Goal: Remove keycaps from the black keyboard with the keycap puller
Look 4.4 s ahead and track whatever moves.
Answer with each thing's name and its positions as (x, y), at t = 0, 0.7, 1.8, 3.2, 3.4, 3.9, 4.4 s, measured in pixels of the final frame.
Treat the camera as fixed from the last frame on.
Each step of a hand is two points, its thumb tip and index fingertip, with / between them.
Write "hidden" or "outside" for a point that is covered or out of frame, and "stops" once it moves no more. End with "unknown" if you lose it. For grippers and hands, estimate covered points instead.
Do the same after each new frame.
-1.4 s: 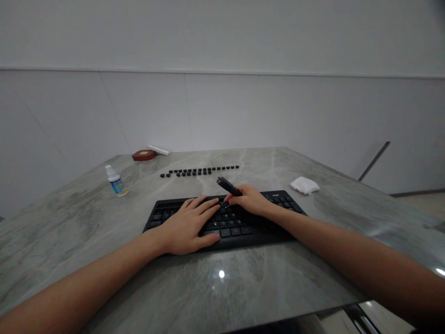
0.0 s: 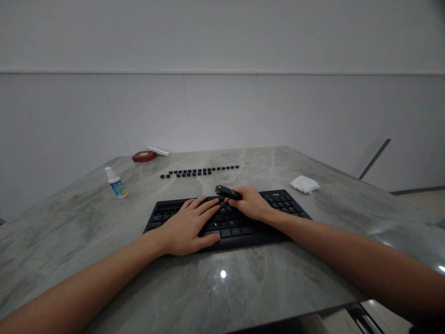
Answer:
black keycap puller: (229, 193) (224, 201) (228, 191) (237, 183) (238, 183) (237, 186) (235, 189)
left hand: (219, 239)/(224, 206) (220, 239)/(222, 208) (221, 214)/(226, 203) (227, 206)/(232, 208) stops
right hand: (230, 200)/(227, 204) (233, 204)/(230, 208) (231, 201)/(225, 202) (226, 195)/(235, 204) (227, 197)/(235, 205) (229, 197)/(238, 205) (229, 198)/(241, 205)

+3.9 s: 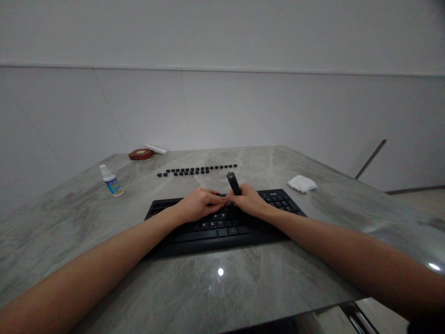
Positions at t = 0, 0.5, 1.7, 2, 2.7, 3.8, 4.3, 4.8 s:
black keycap puller: (234, 185) (232, 188) (228, 191) (225, 190) (226, 188) (222, 198) (229, 186) (226, 189)
left hand: (224, 207)/(229, 208) (224, 206)/(228, 210) (219, 201)/(224, 201) (218, 200)/(222, 197) (219, 200)/(223, 201) (223, 205)/(225, 200) (223, 205)/(229, 206) (223, 205)/(230, 207)
right hand: (226, 197)/(235, 204) (226, 197)/(238, 205) (227, 200)/(231, 204) (226, 200)/(226, 201) (226, 199)/(227, 202) (230, 204)/(227, 205) (228, 198)/(231, 201) (228, 199)/(227, 201)

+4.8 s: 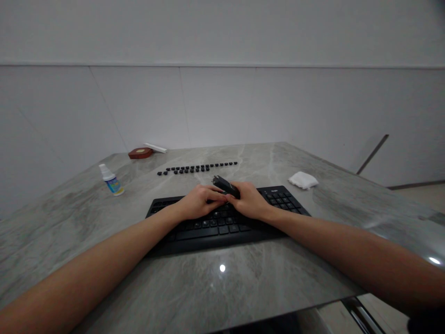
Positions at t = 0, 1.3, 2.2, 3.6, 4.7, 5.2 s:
black keycap puller: (227, 186) (223, 196) (222, 198) (236, 175) (241, 185) (241, 187)
left hand: (224, 203)/(231, 204) (224, 203)/(227, 201) (223, 203)/(227, 204) (226, 203)/(234, 203) (221, 196)/(225, 188) (219, 190)/(220, 185)
right hand: (229, 197)/(227, 199) (232, 201)/(231, 203) (232, 203)/(227, 204) (231, 192)/(240, 192) (228, 193)/(231, 192) (230, 190)/(226, 194)

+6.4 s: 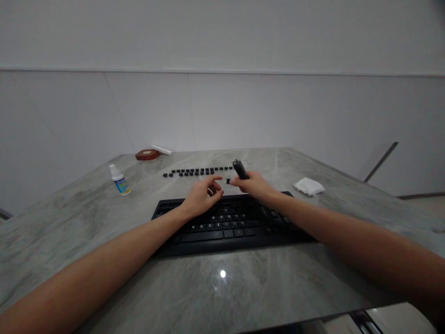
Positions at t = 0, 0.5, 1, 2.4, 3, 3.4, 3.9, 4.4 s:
black keycap puller: (241, 170) (222, 156) (219, 161) (216, 162) (213, 164) (219, 155) (243, 184) (235, 196)
black keycap: (229, 181) (219, 165) (219, 170) stops
left hand: (220, 192)/(224, 184) (209, 194)/(219, 191) (209, 194)/(220, 192) (211, 194)/(220, 194) (211, 194)/(220, 194) (211, 194)/(220, 195) (223, 193)/(223, 182) (228, 198)/(228, 194)
right hand: (230, 179)/(237, 185) (219, 163)/(223, 165) (221, 171)/(224, 171) (218, 170)/(221, 169) (212, 170)/(215, 171) (215, 161)/(217, 165) (234, 190)/(238, 194) (240, 187)/(237, 199)

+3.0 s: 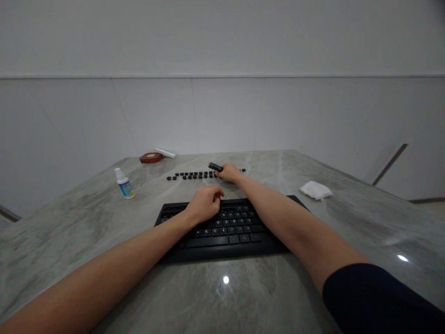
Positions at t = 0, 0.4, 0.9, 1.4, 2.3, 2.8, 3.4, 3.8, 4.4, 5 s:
black keycap puller: (216, 167) (222, 158) (248, 188) (240, 201) (240, 195) (252, 191) (270, 191) (266, 208) (267, 211) (265, 225)
left hand: (216, 198)/(224, 198) (216, 198)/(224, 199) (228, 197)/(227, 186) (233, 202)/(233, 198) (229, 196)/(228, 182) (244, 220)/(243, 215) (231, 202)/(233, 205) (233, 204)/(236, 207) (235, 207)/(238, 210) (235, 207)/(237, 210)
right hand: (215, 173)/(219, 174) (219, 164)/(220, 168) (239, 194)/(243, 198) (245, 192)/(242, 203) (240, 203)/(238, 203) (247, 197)/(242, 192) (249, 191)/(242, 197) (243, 206)/(238, 204) (248, 210)/(243, 212) (247, 211)/(244, 213)

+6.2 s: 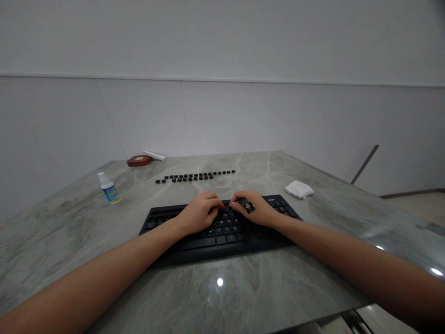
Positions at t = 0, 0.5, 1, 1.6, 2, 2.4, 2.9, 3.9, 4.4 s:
black keycap puller: (246, 205) (238, 218) (233, 218) (230, 206) (232, 206) (232, 208) (230, 201) (230, 199) (231, 196)
right hand: (233, 205)/(232, 208) (237, 212)/(226, 211) (237, 215)/(227, 214) (236, 210)/(237, 214) (236, 210)/(239, 214) (238, 210)/(235, 215) (232, 209)/(237, 213) (232, 206)/(229, 209) (230, 203)/(232, 208)

